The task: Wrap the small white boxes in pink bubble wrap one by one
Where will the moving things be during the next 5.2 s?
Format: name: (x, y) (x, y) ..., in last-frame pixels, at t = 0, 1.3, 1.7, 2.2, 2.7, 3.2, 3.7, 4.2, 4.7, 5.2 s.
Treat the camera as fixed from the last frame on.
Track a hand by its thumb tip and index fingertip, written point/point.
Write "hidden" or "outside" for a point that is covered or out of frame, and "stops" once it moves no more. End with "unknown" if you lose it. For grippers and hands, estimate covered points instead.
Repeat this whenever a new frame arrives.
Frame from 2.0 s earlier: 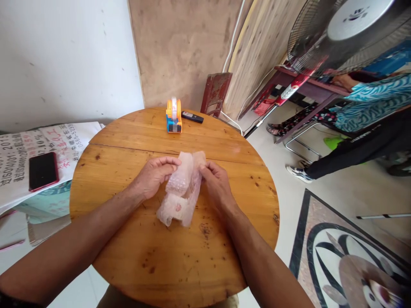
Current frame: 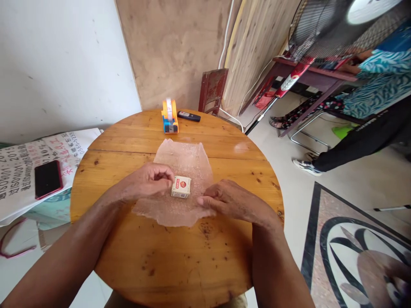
small white box with red logo: (181, 187) (235, 180) (235, 178) (235, 178) (235, 178) (234, 177) (213, 173) (179, 183) stops
left hand: (173, 187)/(172, 188) (187, 215)/(193, 180) (176, 193)/(186, 171) (172, 191)/(179, 167) (181, 203)/(189, 181) (180, 207)/(190, 183) (173, 191)/(186, 161) (163, 179)/(177, 154) (163, 179)/(177, 156) (163, 179)/(178, 158)
right hand: (199, 201)/(218, 213) (223, 185)/(224, 167) (198, 185)/(187, 172) (202, 182)/(193, 172) (202, 181)/(194, 172) (227, 180)/(227, 160) (213, 186)/(213, 168) (184, 195)/(179, 170) (186, 194)/(183, 169) (188, 193)/(183, 169)

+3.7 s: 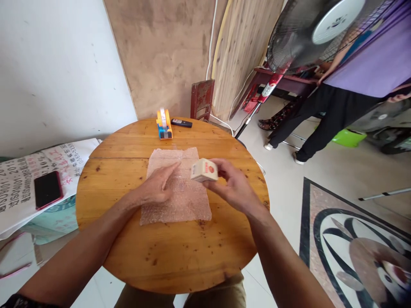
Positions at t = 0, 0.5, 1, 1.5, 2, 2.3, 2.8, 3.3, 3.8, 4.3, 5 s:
small white box with red logo: (204, 170) (175, 181) stops
left hand: (170, 190)/(180, 163) (161, 180)/(172, 157) (161, 180)/(172, 159) (161, 180)/(173, 160) (161, 180)/(175, 161) (162, 179)/(176, 162) (162, 180)/(175, 162) (161, 183)/(177, 165) (160, 184)/(175, 165) (161, 184)/(178, 166) (162, 184)/(179, 167)
right hand: (205, 181)/(204, 166) (181, 193)/(175, 171) (183, 192)/(178, 170) (184, 191)/(178, 170) (185, 190)/(178, 169) stops

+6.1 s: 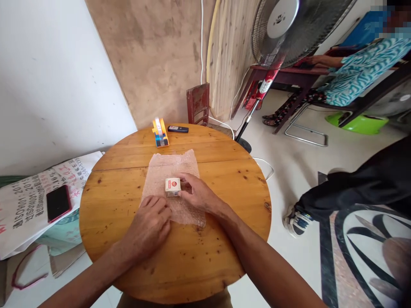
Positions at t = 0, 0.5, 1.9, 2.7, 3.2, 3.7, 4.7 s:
small white box with red logo: (173, 187) (172, 193) (172, 195) (173, 195) (168, 196) (169, 195) (178, 195)
pink bubble wrap sheet: (173, 188) (174, 187) (172, 184) (170, 184) (170, 184) (168, 185) (175, 180)
left hand: (164, 213)/(169, 217) (163, 207)/(168, 208) (171, 192)/(166, 194) (172, 192)/(168, 189) (162, 194)/(161, 186) (148, 202)/(142, 197) (172, 200)/(174, 199)
right hand: (180, 193)/(173, 176) (179, 201)/(173, 189) (179, 190)/(184, 191) (186, 183)/(185, 181) (172, 202)/(168, 196) (171, 201)/(168, 198) (184, 198)/(174, 176)

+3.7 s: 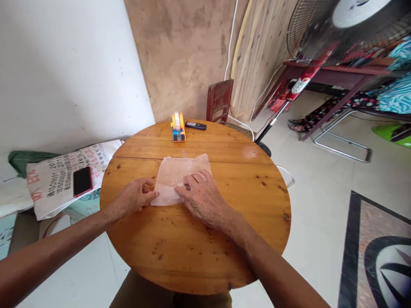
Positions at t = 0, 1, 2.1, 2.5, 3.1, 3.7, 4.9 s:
small white box with red logo: (182, 190) (191, 191) (189, 191) stops
pink bubble wrap sheet: (182, 180) (189, 176) (192, 179) (188, 177) (185, 176) (188, 178) (187, 180)
left hand: (161, 193)/(155, 188) (184, 195)/(186, 194) (186, 192)/(190, 192) (186, 193)/(190, 193) (186, 188)/(185, 181) (185, 191)/(184, 192) (186, 191)/(191, 186)
right hand: (184, 196)/(180, 192) (197, 195)/(189, 172) (206, 190)/(203, 177) (192, 185)/(190, 175) (192, 197)/(184, 175) (196, 179)/(188, 177) (186, 164)/(190, 167)

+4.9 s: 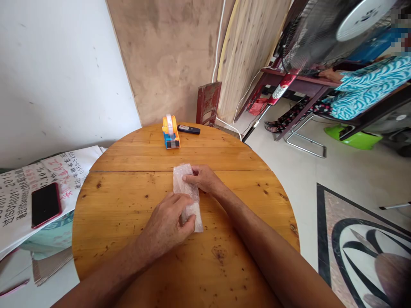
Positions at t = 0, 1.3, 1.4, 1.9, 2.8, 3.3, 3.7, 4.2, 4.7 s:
small white box with red logo: (188, 214) (190, 222) (190, 226) (188, 232) (186, 214) (185, 213) (184, 209) (182, 207) (182, 198)
pink bubble wrap sheet: (187, 198) (191, 219) (191, 224) (189, 227) (186, 204) (184, 202) (183, 201) (182, 201) (182, 198)
left hand: (188, 213)/(194, 206) (186, 215)/(186, 204) (187, 216)/(188, 212) (175, 229)/(187, 214) (189, 198)/(186, 191) (187, 195)/(183, 191) (185, 191)/(181, 187) (184, 184)/(183, 188) (184, 196)/(183, 189)
right hand: (184, 177)/(188, 180) (199, 227)/(187, 224) (200, 231)/(187, 226) (198, 241)/(186, 231) (191, 196)/(186, 192) (188, 196)/(186, 180) (189, 205)/(189, 184) (186, 201)/(185, 198) (185, 192)/(185, 174)

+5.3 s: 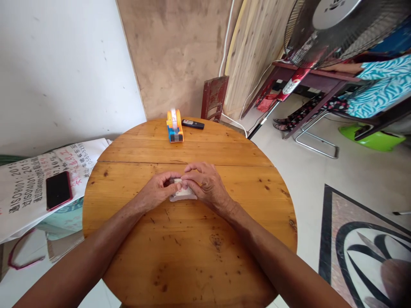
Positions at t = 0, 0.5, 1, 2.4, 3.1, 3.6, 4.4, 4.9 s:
small white box with red logo: (182, 189) (180, 188) (182, 189) (183, 188) (184, 192) (183, 192) (189, 197) (190, 201)
pink bubble wrap sheet: (183, 189) (180, 188) (182, 190) (183, 189) (184, 192) (183, 193) (189, 195) (192, 195)
left hand: (184, 185)/(186, 181) (182, 185)/(186, 179) (181, 184)/(184, 179) (171, 174)/(170, 170) (182, 188)/(180, 176) (183, 189)/(181, 178) (188, 209)/(187, 169) (183, 211)/(191, 187)
right hand: (183, 180)/(180, 182) (185, 192)/(178, 190) (187, 204)/(187, 166) (202, 183)/(199, 182) (190, 188)/(188, 190) (187, 191)/(186, 193) (206, 166)/(205, 173) (208, 161)/(207, 160)

